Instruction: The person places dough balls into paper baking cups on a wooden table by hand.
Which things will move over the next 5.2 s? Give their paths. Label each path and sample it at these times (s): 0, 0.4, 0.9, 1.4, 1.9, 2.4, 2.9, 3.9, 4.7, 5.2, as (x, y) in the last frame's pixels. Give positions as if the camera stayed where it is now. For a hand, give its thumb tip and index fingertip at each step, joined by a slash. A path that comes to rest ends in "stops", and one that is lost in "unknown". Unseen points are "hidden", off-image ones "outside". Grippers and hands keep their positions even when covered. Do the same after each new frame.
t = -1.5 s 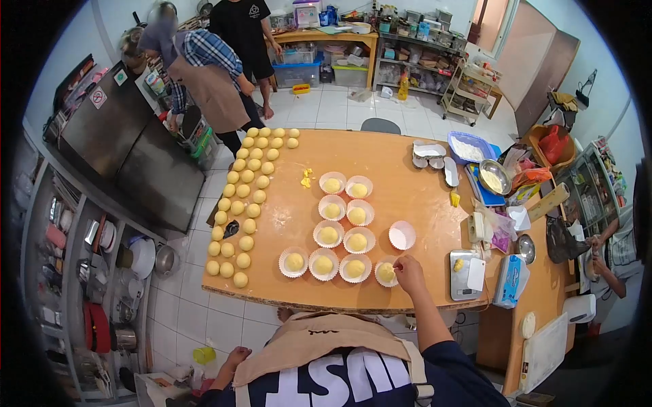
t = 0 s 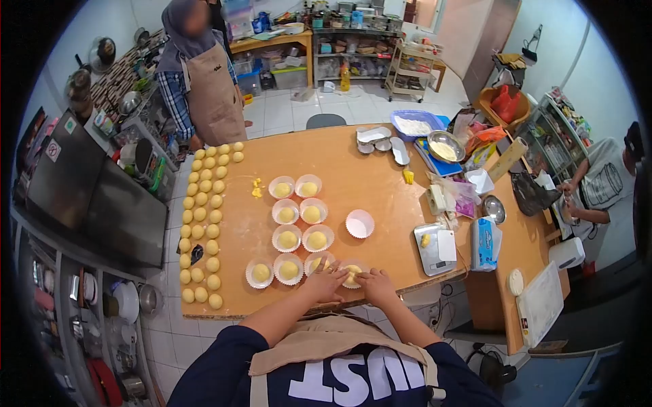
left hand: (342, 301)/(346, 274) (340, 298)/(347, 274) (339, 298)/(346, 272) (339, 296)/(343, 270) (344, 290)/(342, 268) (342, 292)/(340, 272) (344, 292)/(343, 273) (347, 288)/(348, 266) (337, 296)/(345, 274) (339, 295)/(342, 270)
right hand: (366, 285)/(359, 280) (363, 285)/(356, 279) (357, 281)/(353, 272) (354, 276)/(350, 268) (350, 283)/(350, 273) (349, 288)/(350, 280) (351, 283)/(352, 273) (357, 286)/(358, 272) (353, 291)/(351, 279) (359, 286)/(358, 274)

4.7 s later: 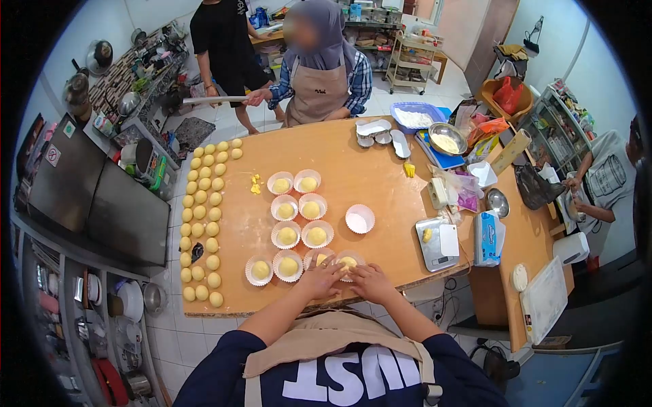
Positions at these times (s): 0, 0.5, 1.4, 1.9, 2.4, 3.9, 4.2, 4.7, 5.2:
left hand: (337, 293)/(345, 271) (339, 292)/(341, 267) (323, 291)/(322, 259) (324, 296)/(325, 261) (320, 296)/(319, 271) (298, 289)/(288, 265) (296, 272)/(291, 266) stops
right hand: (353, 288)/(352, 275) (359, 282)/(358, 270) (345, 277)/(342, 269) (375, 277)/(375, 271) (348, 279)/(345, 269) (344, 275)/(352, 274) (370, 283)/(378, 284) (375, 284)/(382, 285) (366, 289)/(371, 288)

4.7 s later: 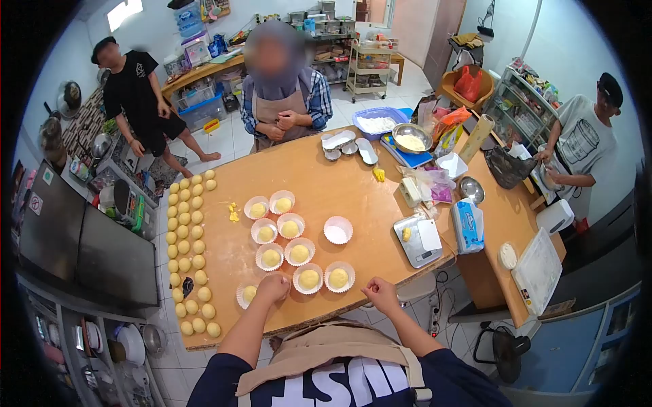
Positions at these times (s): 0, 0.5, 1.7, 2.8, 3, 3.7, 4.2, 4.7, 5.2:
left hand: (287, 281)/(282, 283) (286, 286)/(281, 284) (286, 300)/(277, 285) (280, 310)/(271, 291) (267, 302)/(258, 290) (251, 312)/(246, 295) (255, 317)/(250, 295) stops
right hand: (363, 289)/(370, 290) (356, 296)/(360, 294) (315, 285)/(312, 275) (286, 293)/(282, 282) (293, 260)/(294, 257) (291, 245)/(298, 249) (256, 296)/(256, 288) (251, 313)/(247, 299) (252, 308)/(247, 294)

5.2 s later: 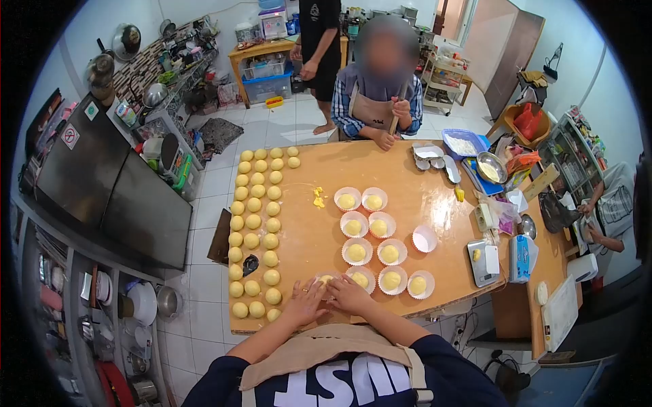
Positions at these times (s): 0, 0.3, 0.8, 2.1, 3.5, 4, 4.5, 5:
left hand: (325, 312)/(323, 288) (327, 311)/(325, 285) (308, 307)/(301, 281) (266, 328)/(248, 310) (269, 325)/(252, 306) (267, 327)/(249, 308) (262, 325)/(244, 307) (262, 325)/(245, 307)
right hand: (330, 302)/(327, 286) (345, 278)/(343, 269) (359, 239)/(355, 242) (345, 220)/(345, 227) (374, 217)/(372, 223) (376, 211)/(380, 215) (371, 191)/(369, 196) (363, 195)/(370, 196)

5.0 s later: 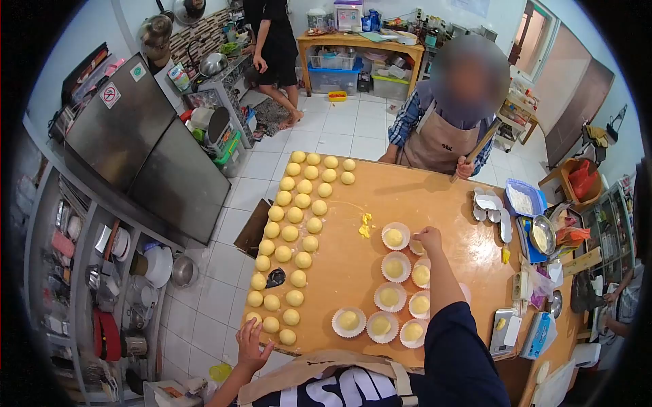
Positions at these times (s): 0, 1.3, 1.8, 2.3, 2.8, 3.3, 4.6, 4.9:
white paper baking cup: (465, 293) (465, 293) (465, 293) (465, 293) (465, 293) (465, 293) (465, 293) (452, 304)
left hand: (272, 345)/(260, 325) (295, 355)/(292, 336) (294, 351)/(293, 334) (295, 349)/(293, 336) (297, 351)/(295, 338) (295, 349)/(295, 340) (313, 385)/(307, 373) (281, 372)/(276, 361)
right hand: (412, 235)/(419, 238) (416, 235)/(414, 236) (413, 235)/(416, 233) (419, 231)/(421, 225) (456, 279)/(463, 270) (471, 332)/(473, 329) (451, 328)/(455, 326) (456, 317)/(461, 312)

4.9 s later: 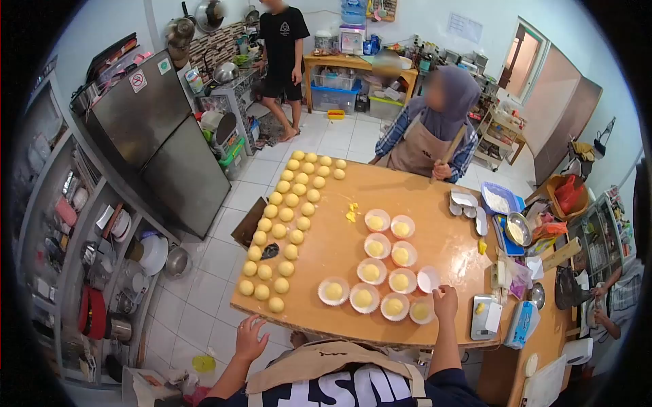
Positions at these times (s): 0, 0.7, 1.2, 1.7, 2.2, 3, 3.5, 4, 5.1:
yellow dough ball: (338, 174) (338, 174) (341, 172) (390, 247) (432, 277) (426, 282) (424, 283) hidden (425, 281)
left hand: (267, 336)/(264, 323) (212, 364)/(201, 355) (219, 366)/(208, 358) (228, 351)/(220, 338) (246, 347)/(238, 332) (278, 379)/(263, 367) (278, 374)/(264, 362) (279, 375)/(265, 364) (278, 378)/(264, 368)
right hand: (434, 291)/(439, 288) (337, 195)/(339, 182) (338, 177)/(340, 168) (386, 249)/(396, 237) (430, 281)/(436, 270) (436, 266)/(432, 272) (420, 270)/(417, 279) (418, 278)/(421, 279) (426, 269)/(425, 271)

